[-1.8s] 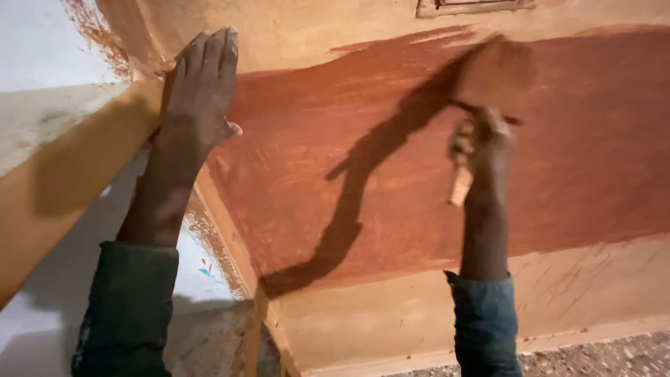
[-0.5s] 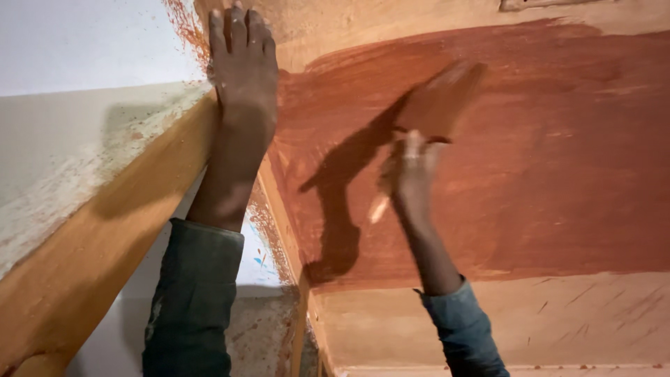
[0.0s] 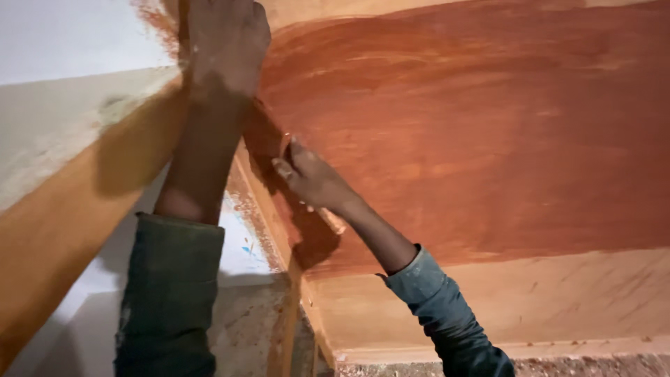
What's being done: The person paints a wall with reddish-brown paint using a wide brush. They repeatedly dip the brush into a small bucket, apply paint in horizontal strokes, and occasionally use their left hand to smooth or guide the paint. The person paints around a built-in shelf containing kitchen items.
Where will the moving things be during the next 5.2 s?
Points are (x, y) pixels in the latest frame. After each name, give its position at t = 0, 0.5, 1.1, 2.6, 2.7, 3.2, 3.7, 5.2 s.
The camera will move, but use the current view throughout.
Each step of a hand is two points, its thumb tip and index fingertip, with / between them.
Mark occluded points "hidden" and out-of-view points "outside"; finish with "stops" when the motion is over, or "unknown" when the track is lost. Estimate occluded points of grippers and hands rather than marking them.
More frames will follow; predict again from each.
wide paint brush: (283, 152) (665, 63) (455, 131) outside outside outside (644, 99) outside
left hand: (245, 26)/(244, 16) (379, 65)/outside (430, 56)/(419, 25) (531, 87)/(546, 9) (533, 90)/(537, 12) (526, 99)/(533, 8) (530, 87)/outside (563, 71)/outside
right hand: (283, 157)/(295, 153) (649, 75)/(662, 57) (463, 154)/(465, 137) outside outside outside (656, 112)/(647, 107) outside

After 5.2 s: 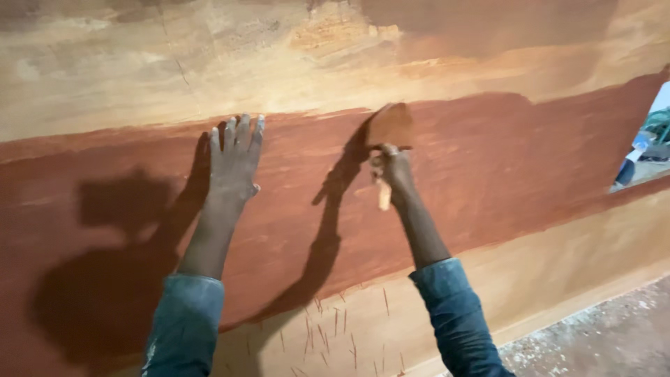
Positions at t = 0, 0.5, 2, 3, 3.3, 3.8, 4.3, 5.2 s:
wide paint brush: (389, 142) (322, 156) (343, 365) outside outside outside outside outside
left hand: (256, 186)/(258, 118) (231, 165)/(222, 85) (273, 374)/(241, 333) outside outside outside outside outside
right hand: (383, 146)/(374, 149) (329, 160)/(326, 167) outside/(349, 363) outside outside outside outside outside

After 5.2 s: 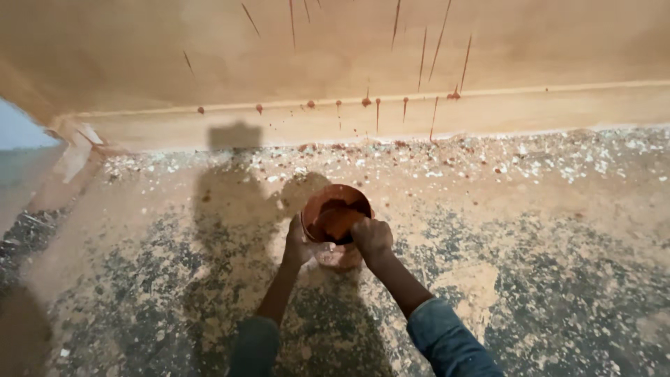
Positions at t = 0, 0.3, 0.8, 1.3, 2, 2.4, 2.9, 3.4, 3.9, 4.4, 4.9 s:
wide paint brush: (343, 223) (348, 223) (353, 223) (349, 222) (354, 221) (372, 203) (396, 223) (385, 219) (386, 217) (411, 231) (455, 142)
small paint bucket: (337, 224) (342, 226) (344, 223) (335, 222) (333, 208) (341, 212) (335, 224) (336, 226) (339, 226) (334, 233) (325, 227)
left hand: (333, 242)/(313, 210) (338, 244)/(319, 212) (342, 242)/(319, 210) (338, 243)/(317, 211) (338, 242)/(322, 209) (340, 243)/(321, 208) (330, 244)/(313, 215) (330, 242)/(314, 214) (333, 244)/(316, 215) (313, 235)/(304, 227) (335, 167)/(307, 119)
right hand: (363, 230)/(364, 234) (366, 229)/(367, 234) (369, 228)/(370, 232) (369, 224)/(371, 227) (371, 211)/(374, 212) (386, 206)/(414, 203) (418, 222)/(433, 223) (414, 228)/(425, 236) (413, 217)/(411, 240) (449, 235)/(446, 246) (490, 192)/(492, 163)

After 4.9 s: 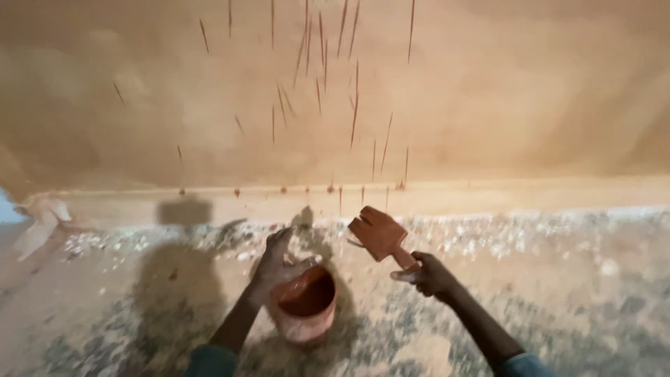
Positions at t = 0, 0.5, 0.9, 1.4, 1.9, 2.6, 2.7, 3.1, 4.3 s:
wide paint brush: (386, 240) (477, 106) outside outside outside outside outside outside outside
left hand: (310, 261)/(292, 229) (400, 120)/(368, 59) outside outside outside outside outside outside outside
right hand: (408, 274)/(410, 253) (487, 141)/(494, 156) (660, 11)/(652, 44) outside outside outside outside outside outside

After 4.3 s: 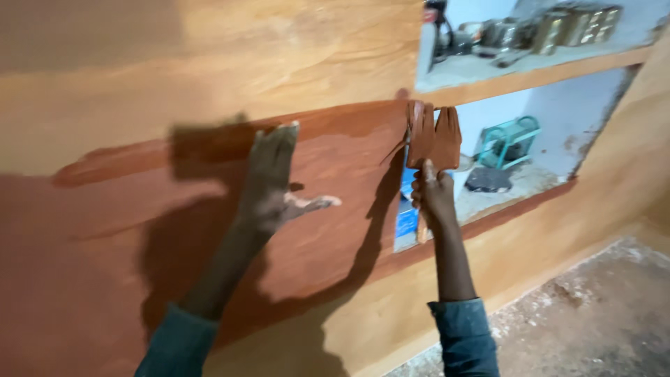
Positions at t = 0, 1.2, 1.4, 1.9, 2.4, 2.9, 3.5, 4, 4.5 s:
wide paint brush: (432, 153) (392, 164) (439, 148) (424, 150) (330, 163) (199, 207) (255, 166) (186, 189) (67, 214)
left hand: (334, 202)/(295, 126) (344, 182)/(333, 115) (364, 181)/(361, 117) (298, 197)/(278, 119) (232, 219)/(199, 123) (93, 195)/(95, 97) (96, 195)/(12, 94) (7, 217)/outside outside
right hand: (427, 158)/(415, 173) (399, 175)/(397, 192) (436, 158)/(426, 170) (414, 161)/(409, 165) (321, 197)/(335, 174) (204, 238)/(216, 222) (252, 183)/(252, 183) (174, 199)/(181, 201) (73, 239)/(86, 224)

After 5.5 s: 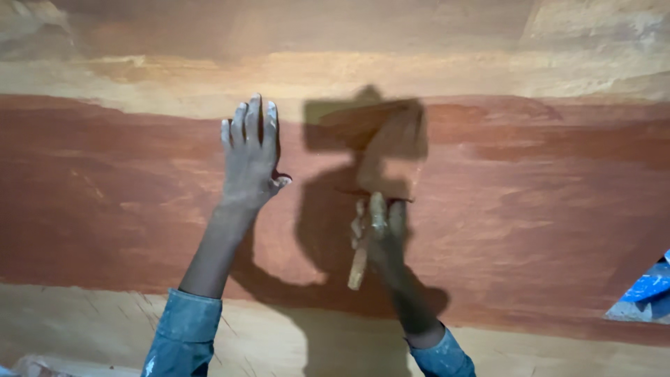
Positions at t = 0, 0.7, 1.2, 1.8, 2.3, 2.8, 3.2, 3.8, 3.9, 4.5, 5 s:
wide paint brush: (387, 180) (243, 181) (384, 158) (325, 186) (331, 159) (379, 153) (279, 154) (373, 137) (396, 136) (281, 147) (354, 138)
left hand: (289, 180)/(271, 105) (222, 160)/(197, 82) (247, 158)/(203, 87) (257, 164)/(230, 87) (247, 163)/(222, 81) (237, 150)/(205, 69) (240, 146)/(203, 68) (238, 143)/(194, 65) (238, 144)/(195, 65) (241, 148)/(200, 72) (238, 145)/(198, 74)
right hand: (376, 197)/(374, 202) (246, 202)/(255, 201) (363, 178)/(368, 182) (318, 206)/(336, 202) (327, 179)/(336, 180) (359, 175)/(383, 172) (271, 178)/(297, 169) (364, 162)/(372, 173) (383, 159)/(394, 172) (272, 170)/(293, 188) (347, 152)/(348, 164)

